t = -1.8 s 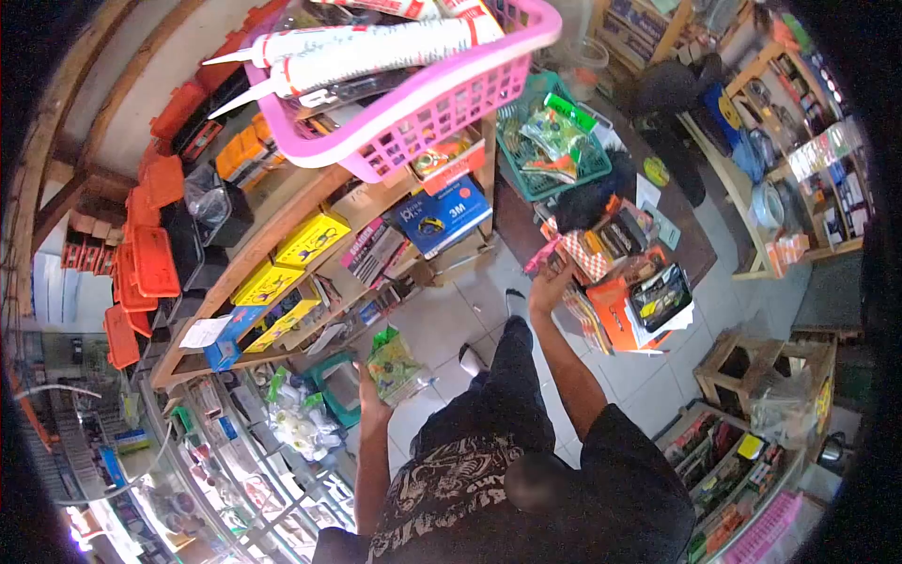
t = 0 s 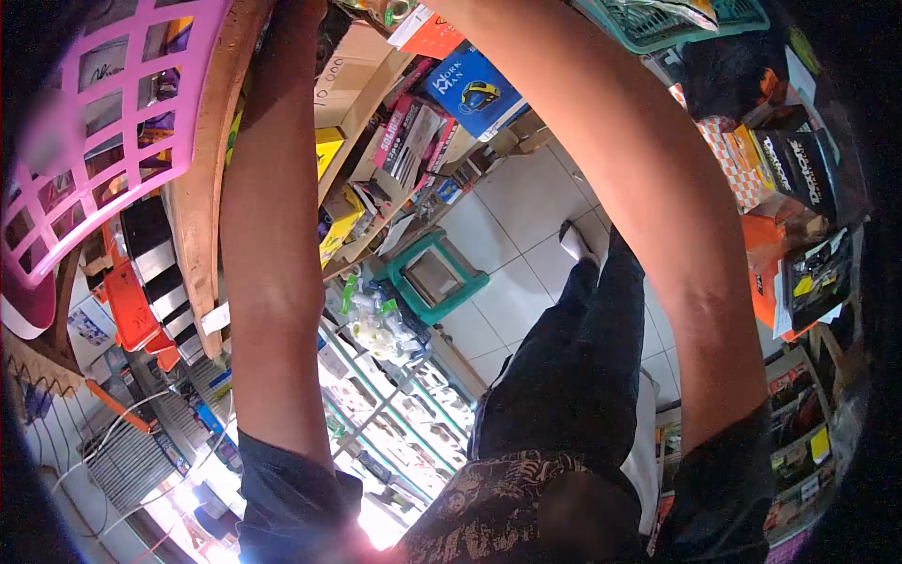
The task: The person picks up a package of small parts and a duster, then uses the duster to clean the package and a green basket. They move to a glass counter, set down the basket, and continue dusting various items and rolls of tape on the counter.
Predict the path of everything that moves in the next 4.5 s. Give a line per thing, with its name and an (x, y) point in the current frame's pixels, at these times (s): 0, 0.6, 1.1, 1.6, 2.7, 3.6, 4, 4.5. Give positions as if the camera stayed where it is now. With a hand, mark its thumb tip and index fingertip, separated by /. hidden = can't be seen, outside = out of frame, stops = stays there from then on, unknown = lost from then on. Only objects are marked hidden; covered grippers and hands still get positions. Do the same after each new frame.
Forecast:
black feather duster with pink handle: (726, 78) (726, 78) (726, 78) (726, 78) hidden (330, 428) (309, 419) (303, 414)
green-topped packet of yellow and blue parts: (691, 11) (691, 11) hidden (600, 156) (350, 351) (334, 443) (336, 434) (324, 432)
left hand: outside outside/(265, 12) outside (571, 175)/(570, 98) (325, 372)/(328, 346) (312, 443)/(302, 431) (310, 437)/(314, 426) (302, 435)/(295, 425)

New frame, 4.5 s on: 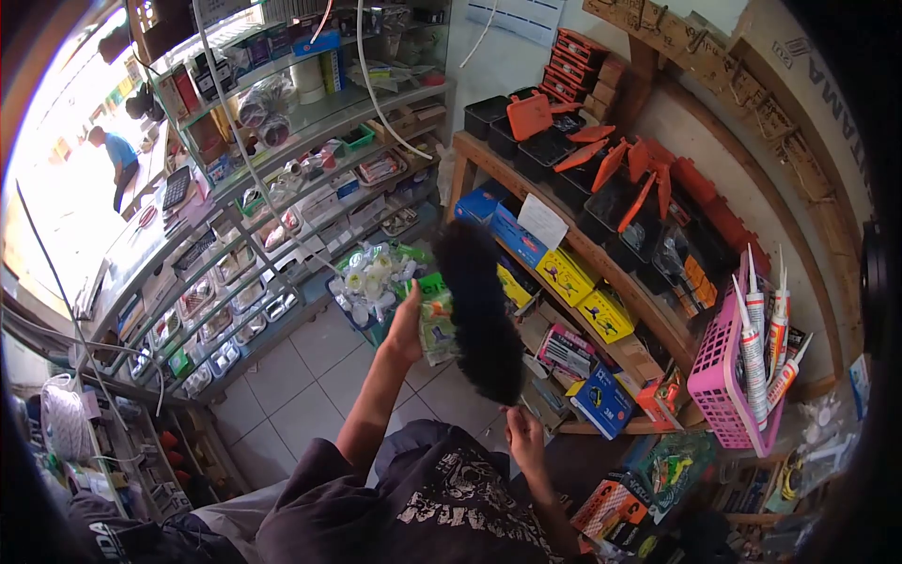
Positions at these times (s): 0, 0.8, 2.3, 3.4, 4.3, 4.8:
black feather duster with pink handle: (482, 317) (453, 357) (473, 335) (471, 376) (557, 291) (442, 307)
green-topped packet of yellow and blue parts: (435, 320) (426, 269) (510, 336) (440, 415) (490, 360) (497, 372)
left hand: (421, 283)/(449, 289) (381, 263)/(418, 264) (450, 322)/(487, 330) (448, 377)/(457, 396) (473, 345)/(488, 348) (473, 353)/(499, 353)
right hand: (511, 411)/(501, 416) (506, 442)/(508, 444) (497, 427)/(496, 435) (539, 442)/(543, 448) (499, 395)/(521, 394) (473, 412)/(486, 402)

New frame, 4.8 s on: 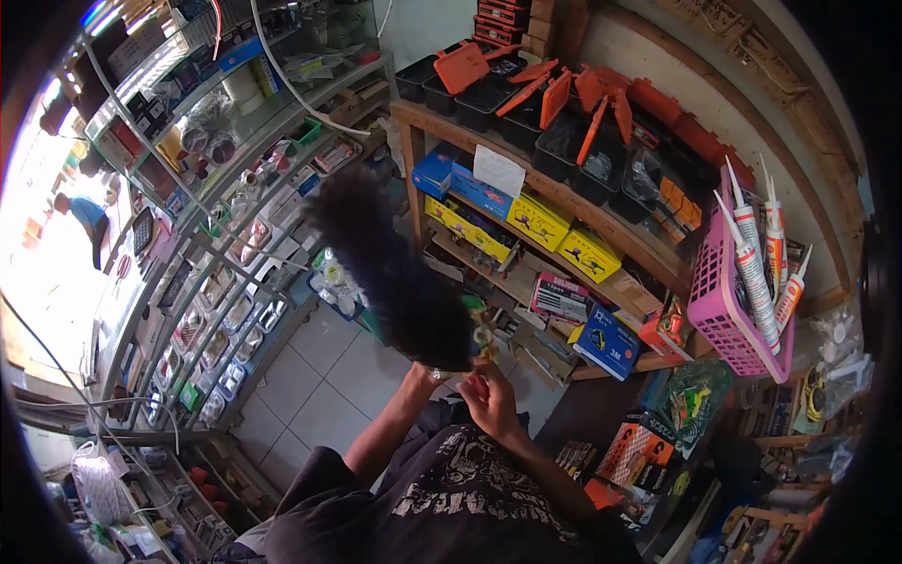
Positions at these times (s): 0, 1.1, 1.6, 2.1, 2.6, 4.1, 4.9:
black feather duster with pink handle: (399, 282) (426, 308) (429, 328) (435, 331) (445, 331) (441, 313) (723, 413)
green-topped packet of yellow and blue parts: (479, 336) (453, 284) (448, 308) (433, 386) (396, 331) (373, 280) (461, 345)
left hand: (450, 321)/(479, 316) (385, 294)/(437, 283) (414, 305)/(443, 325) (415, 319)/(447, 334) (365, 276)/(403, 267) (369, 274)/(404, 260) (451, 323)/(478, 325)
right hand: (460, 383)/(472, 370) (484, 393)/(481, 392) (521, 386)/(524, 384) (529, 377)/(533, 378) (522, 401)/(525, 402) (505, 398)/(501, 401) (630, 434)/(623, 424)

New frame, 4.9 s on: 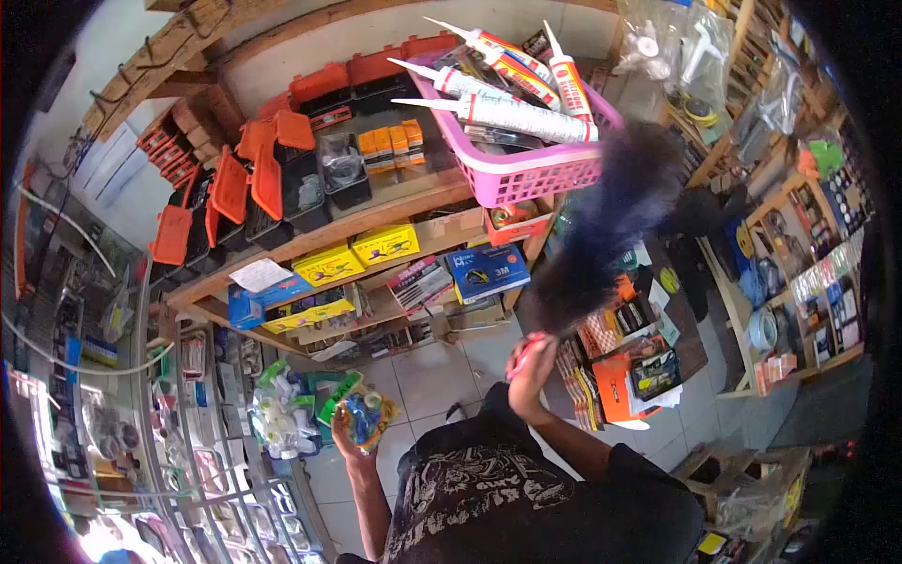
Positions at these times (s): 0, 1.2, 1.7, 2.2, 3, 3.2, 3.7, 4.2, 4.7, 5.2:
black feather duster with pink handle: (599, 240) (628, 279) (628, 279) (628, 279) (628, 279) (628, 279) (628, 279) (625, 279) (634, 246) (427, 312)
green-topped packet of yellow and blue parts: (358, 415) (431, 333) (486, 219) (501, 200) (516, 209) stops
green-topped packet of orange parts: (594, 243) (594, 243) (594, 243) (594, 243) (594, 242) (597, 239) (467, 354) (443, 413) (422, 381) (341, 353)
left hand: (335, 409)/(355, 389) (431, 331)/(424, 328) (491, 228)/(491, 220) (501, 196)/(478, 190) (537, 233)/(526, 216) (541, 275)/(533, 260) (458, 344)/(471, 350) (420, 402)/(440, 400) (397, 374)/(429, 362) (306, 356)/(330, 330)
right hand: (542, 340)/(530, 338) (472, 346)/(473, 331) (516, 234)/(525, 223) (547, 265)/(546, 261) (601, 256)/(600, 245) (601, 272)/(604, 249) (526, 357)/(550, 329) (571, 293)/(571, 296) (562, 302)/(555, 311) (481, 410)/(480, 397)

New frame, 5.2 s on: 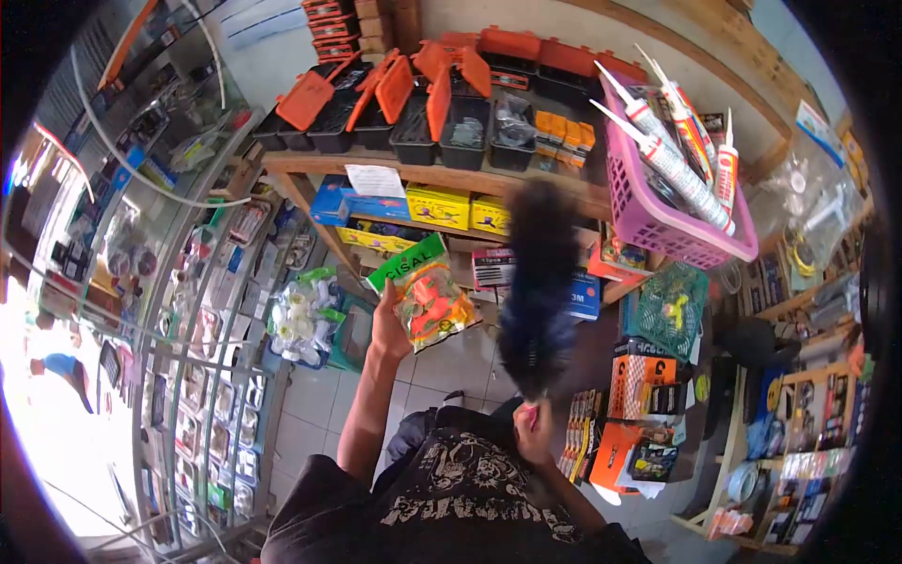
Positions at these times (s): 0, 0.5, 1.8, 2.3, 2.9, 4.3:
black feather duster with pink handle: (538, 299) (418, 317) (476, 302) (500, 315) (553, 314) (668, 365)
green-topped packet of orange parts: (426, 293) (386, 328) (441, 336) (438, 275) (501, 264) (646, 322)
left hand: (390, 278)/(426, 267) (367, 295)/(390, 302) (428, 295)/(459, 304) (407, 257)/(447, 253) (480, 234)/(518, 245) (649, 293)/(666, 308)
right hand: (520, 411)/(523, 398) (485, 405)/(482, 405) (514, 400)/(503, 405) (523, 408)/(518, 410) (545, 414)/(544, 406) (600, 453)/(599, 451)

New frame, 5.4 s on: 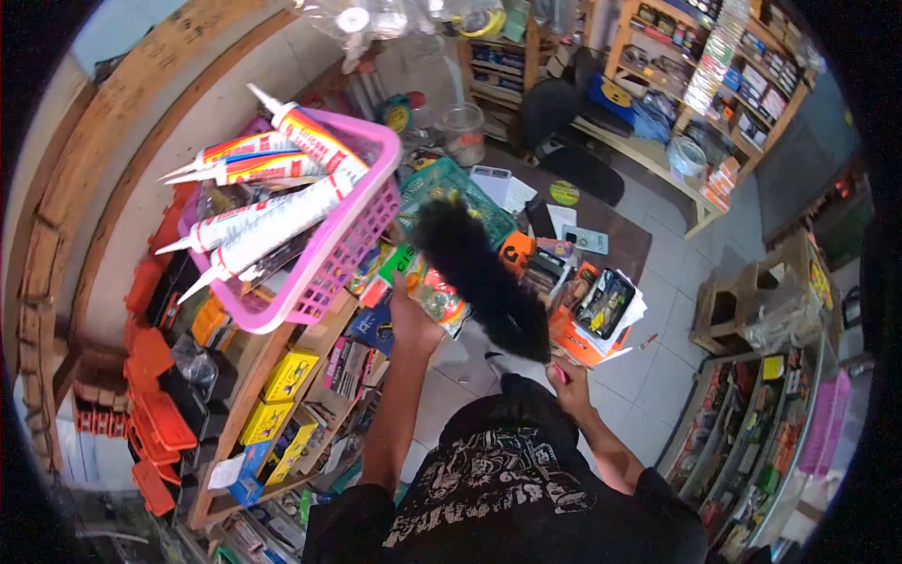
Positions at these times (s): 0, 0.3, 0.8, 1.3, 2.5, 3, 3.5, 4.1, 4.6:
black feather duster with pink handle: (486, 282) (501, 277) (507, 246) (468, 241) (482, 229) (470, 276) (482, 278) (440, 331) (535, 244)
green-topped packet of orange parts: (428, 288) (451, 271) (458, 237) hidden (459, 271) (435, 263) (429, 266) (429, 262) (406, 311)
left hand: (407, 275)/(433, 262) (427, 252)/(452, 246) (443, 213)/(462, 214) (486, 269)/(481, 254) (487, 233)/(514, 231) (456, 217)/(493, 201) (475, 237)/(499, 225) (464, 270)/(481, 251) (425, 288)/(454, 282)
right hand: (545, 373)/(547, 369) (552, 362)/(554, 354) (562, 322)/(564, 315) (543, 313)/(545, 319) (546, 319)/(544, 323) (540, 358)/(540, 364) (541, 368)/(542, 368) (533, 384)/(536, 382) (537, 340)/(528, 349)

